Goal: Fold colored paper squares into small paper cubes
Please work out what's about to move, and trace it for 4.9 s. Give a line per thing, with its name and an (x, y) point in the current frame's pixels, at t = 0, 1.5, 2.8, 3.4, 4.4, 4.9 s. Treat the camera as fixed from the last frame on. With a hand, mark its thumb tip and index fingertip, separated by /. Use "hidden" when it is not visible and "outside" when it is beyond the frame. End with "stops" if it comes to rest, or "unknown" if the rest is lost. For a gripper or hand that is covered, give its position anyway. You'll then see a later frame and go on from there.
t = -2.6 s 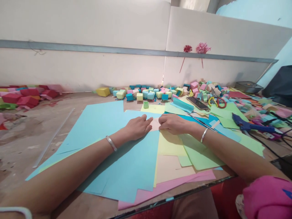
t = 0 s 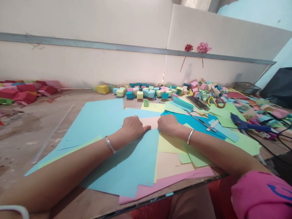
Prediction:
pale peach paper square: (151, 123) (152, 123) (150, 129) (152, 132) (153, 132) (156, 133)
left hand: (151, 126)/(137, 129) (141, 128)/(139, 134) (151, 117)/(148, 109) (150, 117)/(149, 119) (149, 114)/(147, 120) (151, 116)/(147, 117)
right hand: (164, 126)/(163, 126) (164, 124)/(163, 125) (156, 111)/(160, 115) (156, 114)/(158, 117) (157, 113)/(158, 115) (156, 113)/(161, 117)

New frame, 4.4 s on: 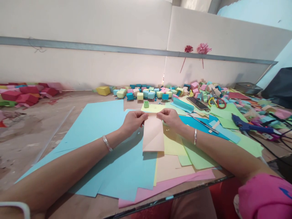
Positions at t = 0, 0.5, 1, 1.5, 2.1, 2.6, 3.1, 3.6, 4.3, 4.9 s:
pale peach paper square: (153, 133) (157, 134) (154, 141) (150, 135) (142, 119) (152, 125) stops
left hand: (150, 116)/(148, 121) (151, 117)/(147, 119) (150, 117)/(149, 121) (148, 113)/(146, 117) (131, 106)/(131, 108) (141, 107)/(140, 112) (143, 122)/(147, 115) (150, 128)/(153, 126) (151, 127)/(152, 127) (147, 127)/(142, 125)
right hand: (157, 115)/(159, 117) (157, 115)/(161, 119) (152, 122)/(157, 126) (151, 127)/(158, 130) (159, 123)/(161, 124) (156, 118)/(157, 123) (164, 120)/(161, 122) (159, 132)/(158, 134) (162, 129)/(160, 130) (167, 131)/(166, 134)

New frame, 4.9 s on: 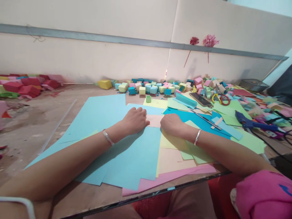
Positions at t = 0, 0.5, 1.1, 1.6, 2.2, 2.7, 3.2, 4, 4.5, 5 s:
pale peach paper square: (155, 120) (157, 121) (153, 119) (149, 118) (154, 108) (147, 107) (152, 112) (153, 108) (152, 106) (154, 108)
left hand: (149, 121)/(143, 119) (155, 123)/(154, 121) (145, 114)/(147, 113) (141, 103)/(139, 101) (141, 104)/(138, 99) (149, 108)/(149, 108) (147, 110)/(150, 107) (145, 110)/(143, 107) (144, 107)/(139, 96) (145, 107)/(143, 103)
right hand: (169, 126)/(167, 129) (167, 126)/(167, 129) (163, 115)/(162, 116) (158, 113)/(160, 118) (164, 105)/(162, 107) (164, 103)/(157, 107) (159, 109)/(155, 106) (163, 105)/(167, 104) (161, 108)/(160, 101) (164, 105)/(163, 101)

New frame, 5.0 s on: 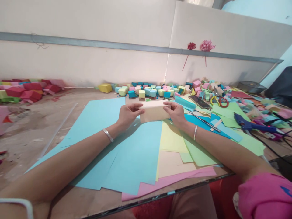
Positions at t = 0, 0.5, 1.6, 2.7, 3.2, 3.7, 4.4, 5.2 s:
pale peach paper square: (154, 111) (148, 100) (151, 114) (151, 122) (151, 124) (152, 124) (154, 124) (154, 124)
left hand: (145, 110)/(143, 106) (135, 101)/(137, 101) (141, 107)/(142, 107) (139, 118)/(139, 120) (141, 120)/(144, 122) (144, 121)/(146, 121) (154, 120)/(149, 118) (149, 133)/(148, 122)
right hand: (163, 108)/(163, 104) (163, 107)/(159, 105) (164, 108)/(163, 107) (163, 114)/(160, 116) (163, 119)/(164, 121) stops

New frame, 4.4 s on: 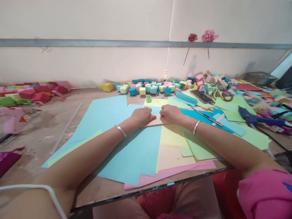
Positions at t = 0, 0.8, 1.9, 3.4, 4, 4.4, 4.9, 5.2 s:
pale peach paper square: (155, 120) (155, 121) (152, 121) (153, 123) (158, 121) (155, 120) (154, 112) (155, 103)
left hand: (154, 117)/(150, 115) (150, 129)/(148, 119) (132, 125)/(147, 116) (154, 128)/(160, 119) (155, 128)/(162, 119) (153, 116)/(160, 110) (136, 93)/(145, 99) (146, 102)/(142, 95)
right hand: (164, 116)/(164, 117) (164, 116)/(164, 117) (164, 115)/(164, 117) (154, 125)/(163, 124) (177, 123)/(179, 119) (165, 113)/(164, 111) (165, 107)/(167, 107) (171, 98)/(171, 97)

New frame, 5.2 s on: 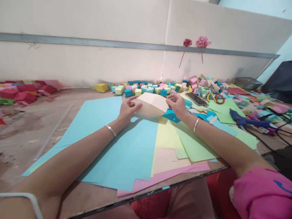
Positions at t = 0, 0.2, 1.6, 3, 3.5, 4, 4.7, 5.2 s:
pale peach paper square: (151, 105) (149, 107) (150, 123) (145, 133) (147, 132) stops
left hand: (142, 104)/(137, 96) (140, 103)/(138, 99) (148, 133)/(154, 114) (145, 147)/(139, 154) (144, 146)/(138, 153) (140, 146)/(135, 154) (140, 147)/(135, 154) (142, 147)/(149, 143)
right hand: (167, 100)/(167, 99) (168, 100)/(165, 98) (155, 125)/(164, 127) (155, 140)/(164, 144) stops

